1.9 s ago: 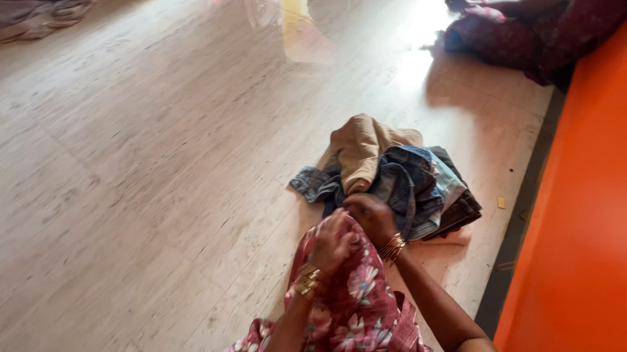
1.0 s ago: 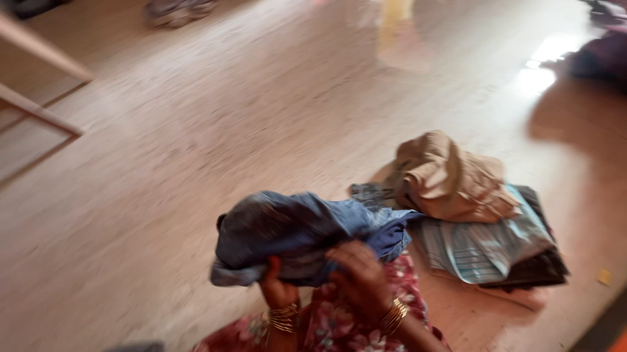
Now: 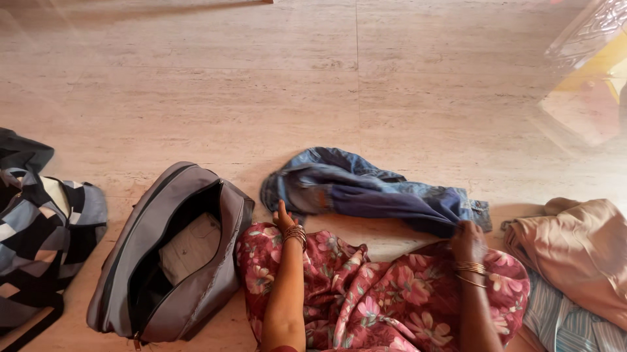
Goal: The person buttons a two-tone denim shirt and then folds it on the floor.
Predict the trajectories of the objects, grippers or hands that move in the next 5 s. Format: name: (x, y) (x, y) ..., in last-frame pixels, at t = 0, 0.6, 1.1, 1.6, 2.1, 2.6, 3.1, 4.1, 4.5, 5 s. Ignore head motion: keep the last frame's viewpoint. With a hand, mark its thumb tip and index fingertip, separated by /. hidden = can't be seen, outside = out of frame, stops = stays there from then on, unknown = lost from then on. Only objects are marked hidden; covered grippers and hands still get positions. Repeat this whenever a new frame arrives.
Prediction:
two-tone denim shirt: (367, 196) (372, 201) (412, 193) (463, 174) (500, 204) (474, 199) (364, 147) (350, 154) stops
left hand: (282, 198)/(278, 204) (295, 204)/(285, 204) (331, 196)/(317, 185) (397, 194)/(397, 189) (411, 158)/(399, 126) (328, 155)/(321, 147) (370, 158)/(370, 133) (311, 220)/(310, 217) (314, 228)/(310, 226) (318, 221)/(315, 217)
right hand: (454, 224)/(454, 222) (339, 238)/(339, 209) (404, 182)/(402, 172) (528, 165)/(548, 149) outside outside (427, 139)/(445, 121) (401, 242)/(404, 224) (421, 230)/(424, 227) (359, 280)/(348, 273)

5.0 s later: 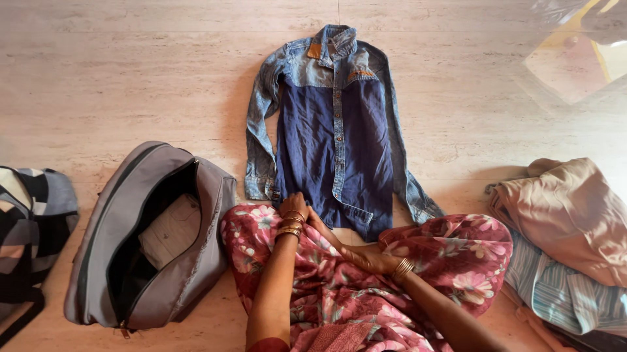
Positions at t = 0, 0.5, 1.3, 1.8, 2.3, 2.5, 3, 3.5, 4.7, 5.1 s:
two-tone denim shirt: (335, 132) (330, 128) (342, 133) (342, 130) (343, 129) (342, 129) (344, 133) (343, 133) (349, 147) (346, 154)
left hand: (303, 202)/(300, 197) (333, 192)/(331, 197) (360, 221)/(357, 220) (357, 217)/(354, 217) (355, 216)/(354, 216) (355, 215)/(354, 215) (357, 218)/(356, 216) (358, 218)/(357, 217) (310, 210)/(309, 210) (345, 222)/(345, 221)
right hand: (348, 259)/(337, 252) (355, 221)/(358, 211) (358, 217)/(358, 211) (357, 218)/(359, 215) (358, 216)/(360, 215) (358, 218)/(359, 215) (357, 217)/(359, 214) (356, 221)/(353, 209) (417, 205)/(420, 205) (365, 229)/(364, 216)

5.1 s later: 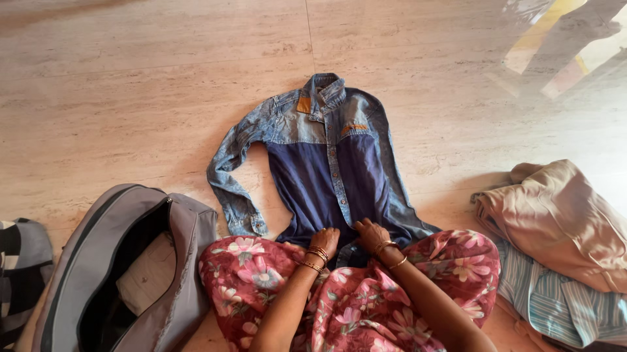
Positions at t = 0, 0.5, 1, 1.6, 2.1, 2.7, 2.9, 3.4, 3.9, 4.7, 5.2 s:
two-tone denim shirt: (331, 164) (335, 165) (329, 164) (330, 166) (330, 167) (331, 167) (331, 169) (332, 172) (332, 174) (337, 176) (337, 177)
left hand: (336, 234)/(336, 233) (348, 212)/(344, 216) (338, 212)/(338, 211) (340, 216)/(339, 216) (340, 216)/(340, 216) (337, 219)/(336, 218) (338, 219)/(337, 218) (338, 223)/(339, 221) (338, 210)/(333, 214) (338, 217)/(338, 219) (343, 209)/(341, 212)
right hand: (356, 240)/(354, 226) (360, 245)/(356, 241) (342, 214)/(342, 209) (341, 219)/(344, 218) (340, 221)/(342, 220) (338, 223)/(340, 223) (339, 224)/(341, 223) (340, 225)/(343, 224) (349, 211)/(352, 207) (347, 226)/(345, 222) (345, 220)/(344, 217)

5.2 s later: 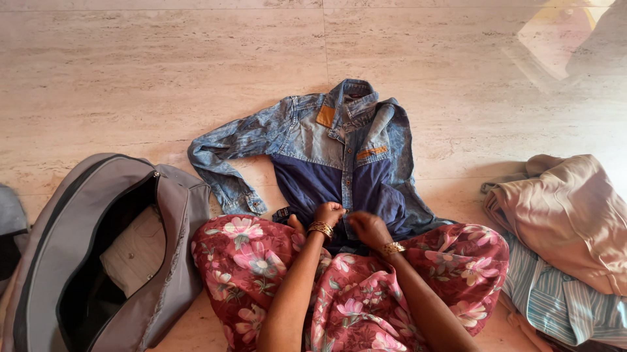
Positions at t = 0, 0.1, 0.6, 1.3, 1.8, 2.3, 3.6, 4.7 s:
two-tone denim shirt: (345, 174) (345, 176) (344, 182) (344, 183) (347, 183) (346, 181) (346, 181) (355, 191)
left hand: (347, 207)/(345, 210) (348, 209)/(346, 209) (346, 215)/(343, 215) (345, 212)/(345, 214) (346, 213)/(346, 216) (346, 212)/(344, 211) (314, 206)/(311, 192) (360, 208)/(353, 205)
right hand: (351, 223)/(350, 218) (354, 213)/(354, 209) (347, 220)/(350, 217) (345, 218)/(348, 217) (346, 219)/(347, 217) (347, 219)/(347, 217) (372, 209)/(375, 189) (368, 205)/(365, 202)

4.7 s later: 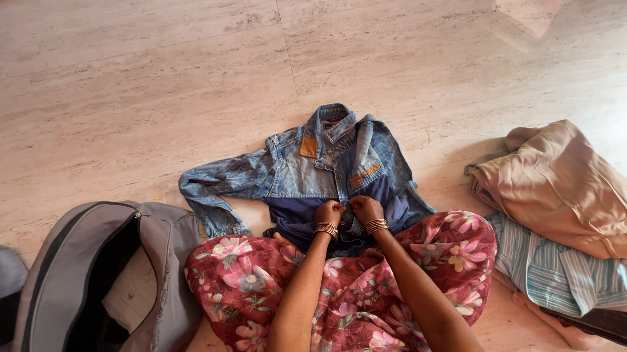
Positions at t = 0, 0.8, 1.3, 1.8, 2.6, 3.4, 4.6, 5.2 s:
left hand: (347, 208)/(340, 206) (346, 213)/(340, 208) (341, 210)/(340, 207) (338, 213)/(337, 209) (339, 192)/(335, 193) (336, 195)/(335, 196) (337, 202)/(331, 202) (333, 199)/(332, 199)
right hand: (354, 203)/(351, 201) (343, 212)/(348, 207) (340, 216)/(341, 207) (343, 207)/(344, 204) (344, 194)/(343, 190) (340, 196)/(344, 195) (342, 201)/(342, 195) (335, 203)/(342, 203)

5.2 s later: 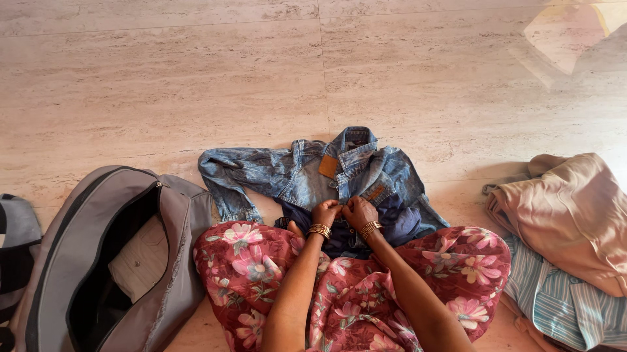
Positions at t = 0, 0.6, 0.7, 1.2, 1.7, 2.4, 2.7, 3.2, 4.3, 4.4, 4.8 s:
two-tone denim shirt: (343, 199) (343, 200) (342, 198) (340, 183) (331, 131) (334, 112) (334, 117) (341, 141) (341, 138) stops
left hand: (344, 203)/(343, 202) (344, 204)/(342, 202) (342, 205)/(339, 202) (332, 178)/(322, 157) (319, 104)/(309, 87) (310, 81)/(302, 69) (293, 153)/(276, 151) (284, 200)/(271, 197) (350, 247)/(348, 251) stops
right hand: (345, 207)/(352, 207) (346, 205)/(350, 199) (347, 203)/(350, 196) (341, 182)/(347, 162) (329, 104)/(336, 89) (337, 140)/(348, 124) (337, 140)/(347, 124) (367, 241)/(367, 219) (367, 237)/(369, 233) (371, 239)/(370, 236) (364, 235)/(362, 231)

